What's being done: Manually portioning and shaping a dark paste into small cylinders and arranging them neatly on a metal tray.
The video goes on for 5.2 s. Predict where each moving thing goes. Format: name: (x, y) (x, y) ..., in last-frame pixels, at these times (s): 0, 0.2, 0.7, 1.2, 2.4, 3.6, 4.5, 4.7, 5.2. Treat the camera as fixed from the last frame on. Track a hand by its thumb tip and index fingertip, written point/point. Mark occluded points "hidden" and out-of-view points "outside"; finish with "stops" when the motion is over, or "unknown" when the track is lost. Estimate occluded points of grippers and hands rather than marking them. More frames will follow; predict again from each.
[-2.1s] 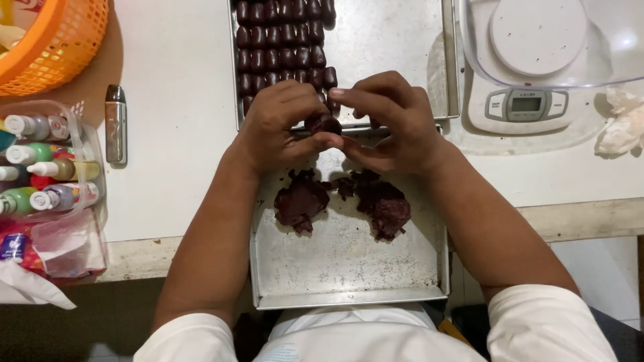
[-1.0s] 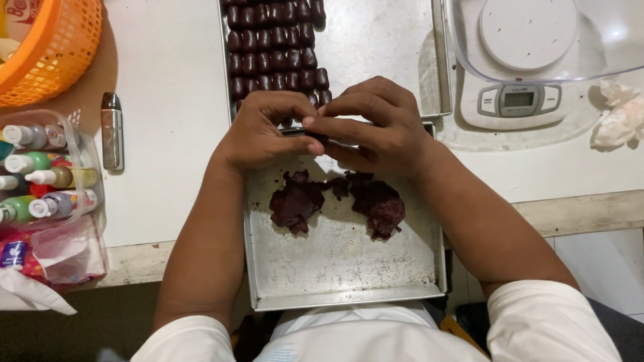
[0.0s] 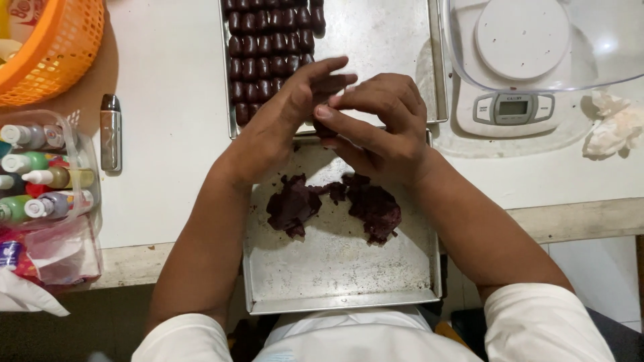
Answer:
dark paste piece (small cylinder): (324, 127) hidden hidden hidden (261, 129) hidden hidden hidden (269, 135)
left hand: (301, 92)/(345, 61) (239, 52)/(330, 12) (219, 74)/(292, 14) (193, 73)/(283, 4) (167, 74)/(241, 7) (180, 74)/(268, 12) (213, 68)/(311, 23) (173, 76)/(257, 9) (172, 73)/(249, 10)
right hand: (327, 135)/(320, 110) (309, 136)/(294, 111) (298, 180)/(273, 129) (305, 136)/(291, 87) (294, 185)/(262, 152) (298, 156)/(275, 112) (295, 152)/(278, 102) (294, 160)/(274, 110) (302, 182)/(271, 150)

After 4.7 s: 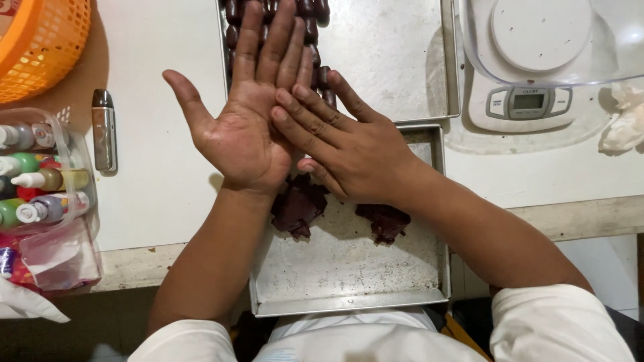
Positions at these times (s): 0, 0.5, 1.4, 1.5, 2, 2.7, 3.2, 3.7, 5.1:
dark paste piece (small cylinder): hidden (270, 141) (273, 131) (273, 130) (274, 124) (275, 144) (276, 160) hidden (306, 104)
left hand: (165, 78)/(255, 3) (164, 77)/(246, 4) (225, 58)/(334, 26) (230, 59)/(339, 29) (163, 81)/(250, 2) (203, 66)/(297, 12) (179, 72)/(270, 4) (181, 76)/(282, 11) (244, 59)/(319, 32)
right hand: (297, 164)/(276, 113) (306, 189)/(273, 157) (294, 198)/(265, 157) (294, 194)/(268, 147) (300, 160)/(276, 108) (306, 221)/(261, 188) (307, 236)/(261, 207) (301, 169)/(276, 125) (313, 122)/(309, 68)

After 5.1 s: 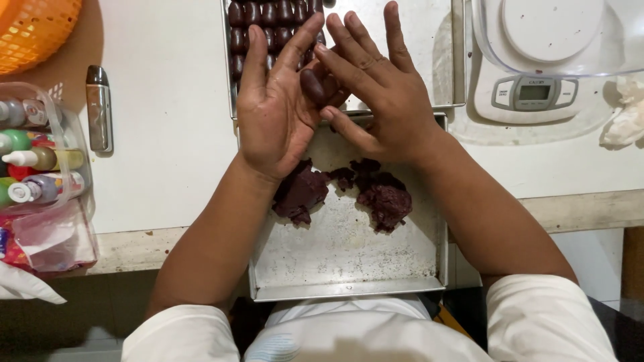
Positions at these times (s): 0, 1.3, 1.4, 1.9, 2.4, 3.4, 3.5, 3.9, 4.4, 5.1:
dark paste piece (small cylinder): (313, 85) (355, 76) (354, 76) (359, 73) (356, 68) (337, 10) (337, 8) (332, 6) (332, 22) (332, 22)
left hand: (251, 33)/(328, 10) (338, 70)/(363, 90) (341, 70)/(354, 91) (342, 75)/(365, 80) (327, 63)/(355, 56) (181, 11)/(196, 14) (183, 9)/(197, 20) (191, 9)/(206, 20) (194, 22)/(210, 46) (204, 26)/(223, 46)
right hand: (318, 105)/(317, 47) (343, 100)/(356, 51) (344, 98)/(355, 46) (361, 94)/(355, 43) (352, 86)/(360, 40) (336, 29)/(340, 21) (335, 27)/(345, 28) (335, 22)/(344, 23) (342, 162)/(327, 146) (364, 171)/(355, 157)

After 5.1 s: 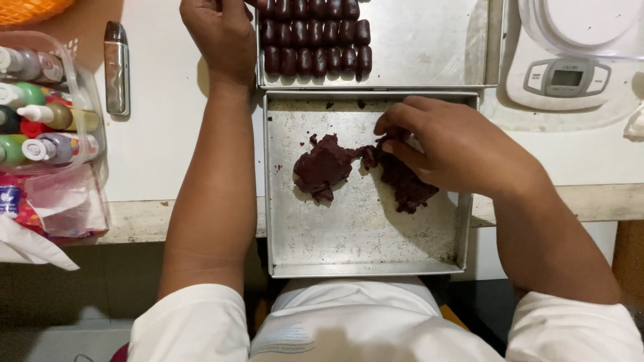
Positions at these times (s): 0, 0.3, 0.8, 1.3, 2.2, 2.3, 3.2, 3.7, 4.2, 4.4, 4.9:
rough dark paste lump: (387, 146) (373, 155) (382, 122) (393, 75) (389, 58) (388, 58) (393, 56) (386, 62) (392, 66) (389, 63) (383, 75)
left hand: outside/(253, 8) outside/(255, 9) outside (400, 91)/(392, 45) (390, 83)/(389, 27) (387, 82)/(389, 25) (382, 71)/(385, 34) (384, 79)/(384, 39) (373, 76)/(384, 41) (370, 70)/(384, 40) (383, 114)/(396, 50)
right hand: (390, 148)/(381, 134) (366, 174)/(362, 142) (369, 140)/(366, 125) (407, 57)/(392, 49) (400, 74)/(403, 23) (399, 75)/(406, 28) (407, 70)/(415, 33) (402, 72)/(409, 42) (417, 74)/(417, 49) (422, 66)/(422, 32) (397, 83)/(412, 56)

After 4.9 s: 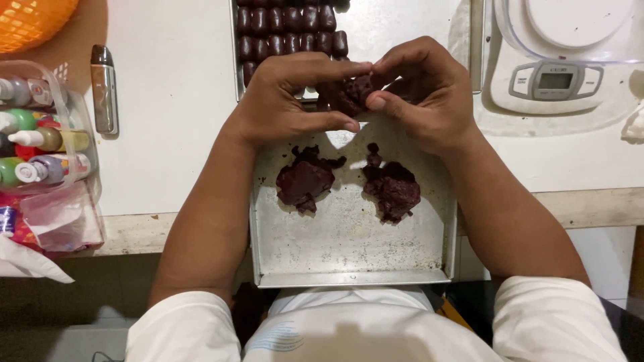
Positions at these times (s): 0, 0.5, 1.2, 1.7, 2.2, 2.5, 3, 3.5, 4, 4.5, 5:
rough dark paste lump: (359, 88) (356, 96) (345, 96) (336, 82) (336, 96) (338, 105) (337, 77) (354, 87) (353, 87) (344, 82) (351, 88)
small dark paste scrap: hidden hidden hidden (372, 101) (338, 145) stops
left hand: (358, 129)/(365, 67) (358, 123)/(351, 82) (369, 114)/(359, 84) (353, 101)/(350, 72) (350, 115)/(344, 96) (362, 130)/(347, 105) (344, 97)/(347, 60) (354, 110)/(356, 70) (355, 107)/(357, 71) (343, 101)/(343, 66) (348, 107)/(359, 71)
right hand: (370, 98)/(383, 71) (365, 113)/(367, 82) (362, 102)/(372, 84) (383, 97)/(378, 89) (347, 128)/(370, 107) (363, 109)/(362, 102) (376, 110)/(369, 103) (361, 98)/(372, 73) (377, 85)/(374, 73) (345, 150)/(355, 129) (365, 95)/(370, 81)

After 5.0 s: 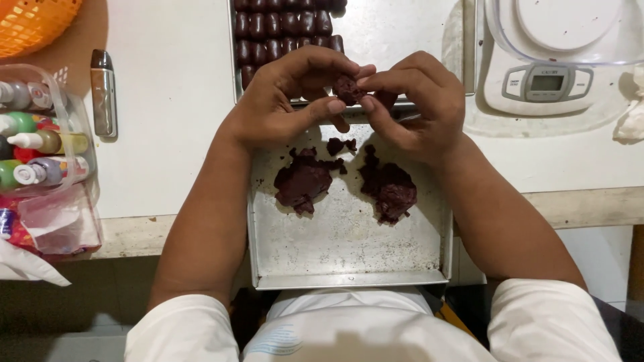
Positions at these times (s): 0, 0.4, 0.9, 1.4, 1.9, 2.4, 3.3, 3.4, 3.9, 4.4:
rough dark paste lump: (347, 89) (352, 96) (341, 100) (343, 109) (346, 107) (343, 101) (349, 97) (350, 100) (364, 96) hidden
left hand: (345, 108)/(355, 73) (349, 109)/(357, 85) (349, 115)/(348, 89) (353, 129)/(351, 99) (350, 119)/(356, 98) (341, 109)/(345, 77) (342, 110)/(340, 80) (344, 113)/(344, 79) (345, 78)/(345, 38) (199, 38)/outside
right hand: (362, 96)/(366, 82) (384, 105)/(383, 105) (356, 121)/(370, 113) (360, 104)/(361, 100) (377, 93)/(367, 93) (371, 111)/(363, 109) (354, 112)/(365, 71) (354, 121)/(361, 80) (355, 108)/(383, 89) (308, 132)/(300, 73)

